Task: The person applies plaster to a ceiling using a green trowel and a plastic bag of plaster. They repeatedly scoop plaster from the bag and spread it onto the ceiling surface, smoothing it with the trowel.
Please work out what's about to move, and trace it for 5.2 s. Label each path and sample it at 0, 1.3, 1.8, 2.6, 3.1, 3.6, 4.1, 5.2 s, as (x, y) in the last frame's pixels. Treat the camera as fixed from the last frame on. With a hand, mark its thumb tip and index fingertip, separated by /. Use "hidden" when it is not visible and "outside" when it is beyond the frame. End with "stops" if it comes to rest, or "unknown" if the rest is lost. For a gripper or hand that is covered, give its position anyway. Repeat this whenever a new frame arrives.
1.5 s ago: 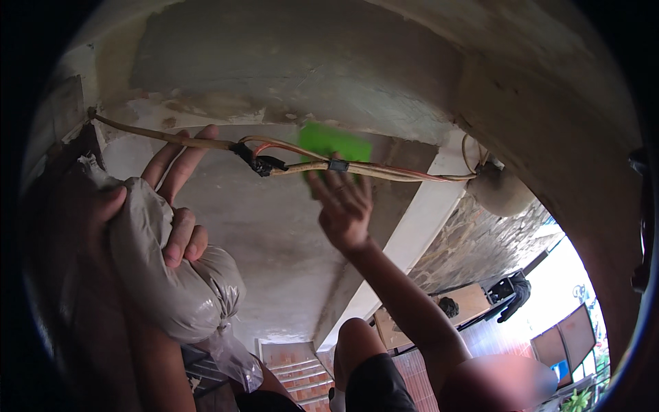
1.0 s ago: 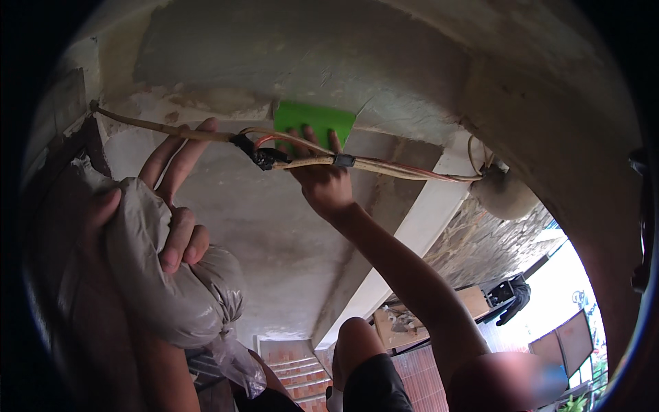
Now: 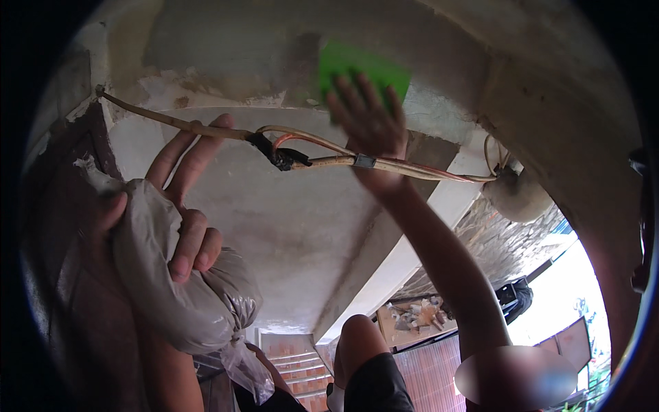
green plastic trowel: (364, 72) (384, 133) (374, 136) (383, 150) (364, 98) (411, 96) (302, 138) (336, 92)
plastic bag of plaster: (177, 280) (188, 286) (194, 282) (203, 286) (200, 294) (198, 296) (209, 293) (192, 302)
taped electrical cable: (285, 158) (278, 168) (276, 165) (279, 170) (285, 159) (293, 171) (288, 174) (311, 181)
left hand: (116, 176)/(195, 132) (116, 189)/(189, 147) (120, 192)/(187, 144) (134, 200)/(197, 144) (117, 200)/(202, 136) (121, 216)/(208, 145) (133, 220)/(214, 151) (130, 244)/(210, 161)
right hand: (342, 125)/(329, 98) (366, 179)/(354, 156) (353, 172)/(341, 152) (368, 186)/(355, 170) (340, 135)/(327, 104) (401, 147)/(396, 102) (286, 178)/(273, 150) (316, 137)/(297, 104)

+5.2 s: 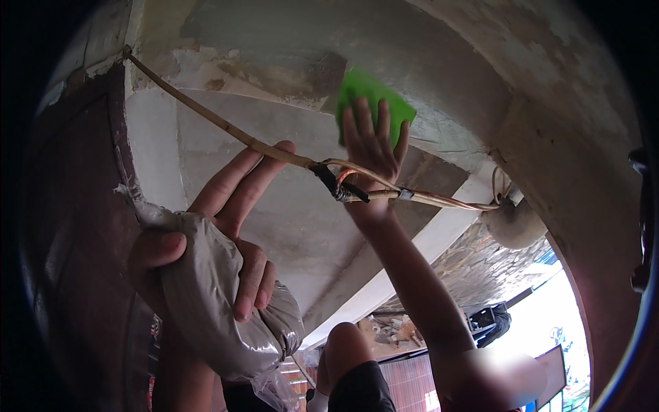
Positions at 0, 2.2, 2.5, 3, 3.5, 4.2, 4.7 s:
green plastic trowel: (374, 106) (351, 362) (349, 377) (329, 394) (353, 377) (332, 387) (315, 407)
plastic bag of plaster: (224, 304) outside outside outside outside outside outside
taped electrical cable: (342, 188) (424, 300) stops
left hand: (164, 231)/(251, 152) (287, 411)/(292, 410) outside outside outside outside outside
right hand: (345, 146)/(336, 111) (368, 374)/(362, 357) (368, 384)/(360, 364) (351, 399)/(340, 381) (371, 384)/(363, 366) (350, 395)/(342, 376) (335, 410)/(329, 391)

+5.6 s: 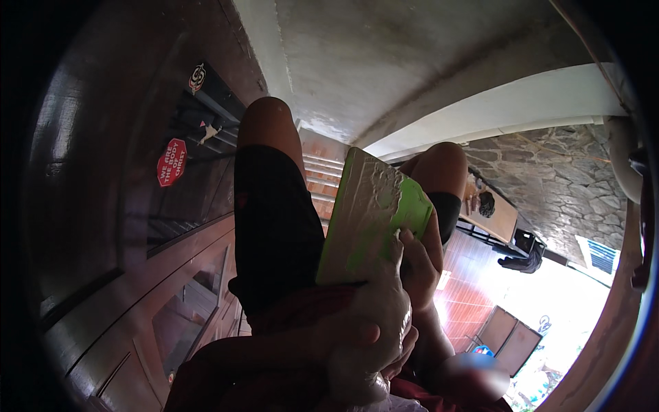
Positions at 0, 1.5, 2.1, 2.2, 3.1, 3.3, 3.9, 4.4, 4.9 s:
green plastic trowel: (373, 214) (396, 208) (399, 204) (401, 203) (398, 198) (396, 212) (388, 218) (385, 211) (369, 214)
plastic bag of plaster: (373, 330) (380, 313) (378, 316) (377, 317) (366, 338) (358, 342) (356, 345) (363, 352) (340, 348)
left hand: (355, 332)/(397, 337) (355, 259)/(403, 321) (365, 267)/(404, 329) (368, 267)/(404, 330) (376, 291)/(382, 352) (373, 290)/(381, 354) (383, 313)/(390, 351) (396, 325)/(393, 361) (362, 343)/(365, 359)
right hand: (405, 233)/(409, 187) (427, 235)/(432, 189) (432, 235)/(437, 185) (435, 233)/(438, 183) (442, 202)/(421, 150) (443, 207)/(418, 143) (441, 209)/(406, 153) (432, 190)/(398, 144) (410, 189)/(388, 147)

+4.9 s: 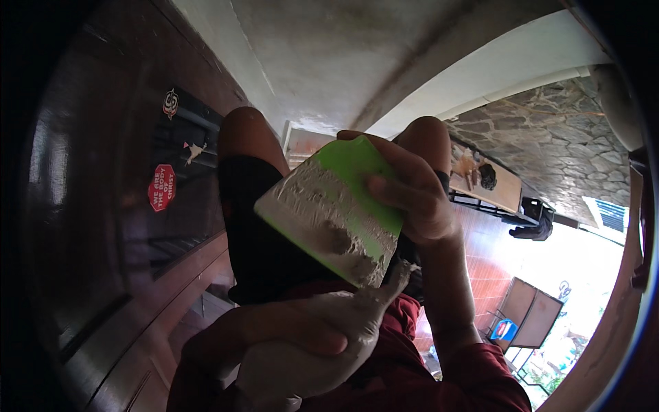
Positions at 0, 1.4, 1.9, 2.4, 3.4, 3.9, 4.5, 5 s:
green plastic trowel: (333, 209) (396, 113) outside hidden hidden hidden hidden hidden
plastic bag of plaster: (311, 348) (298, 162) (311, 160) (313, 157) (309, 152) (303, 157) (316, 152) (316, 152)
left hand: (329, 343)/(342, 358) (294, 129)/(305, 133) (307, 137)/(313, 139) (306, 131)/(311, 133) (304, 125)/(308, 126) (296, 132)/(298, 130) (308, 129)/(313, 130) (310, 125)/(316, 128)
right hand: (369, 177)/(345, 137) (423, 133)/(407, 118) outside unknown

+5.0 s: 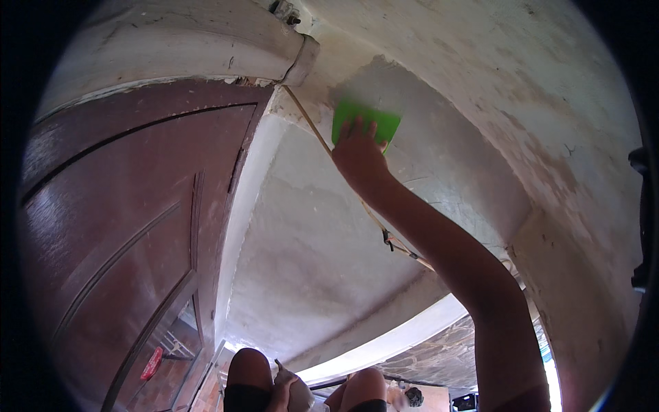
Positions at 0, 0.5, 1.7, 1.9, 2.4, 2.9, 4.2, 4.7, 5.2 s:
green plastic trowel: (366, 125) (390, 107) (401, 84) (394, 89) (357, 153) (370, 77) (363, 118) (361, 84) (366, 119)
right hand: (351, 147)/(352, 120) (386, 122)/(384, 95) (388, 100)/(392, 74) (377, 109)/(381, 81) (359, 182)/(362, 151) (354, 99)/(352, 75) (370, 149)/(354, 131) (368, 109)/(355, 97) (375, 148)/(359, 134)

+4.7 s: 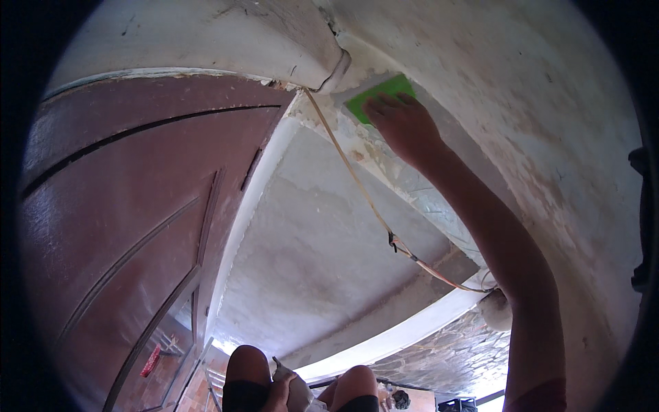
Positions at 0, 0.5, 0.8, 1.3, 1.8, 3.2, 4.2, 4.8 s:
green plastic trowel: (380, 98) (378, 130) (403, 158) (359, 90) (402, 171) (390, 138) (371, 171) (356, 119)
right hand: (384, 122)/(373, 109) (385, 158)/(371, 143) (404, 174)/(396, 159) (366, 115)/(353, 101) (401, 185)/(395, 170) (399, 162)/(384, 149) (382, 192)/(372, 185) (363, 143)/(348, 130)

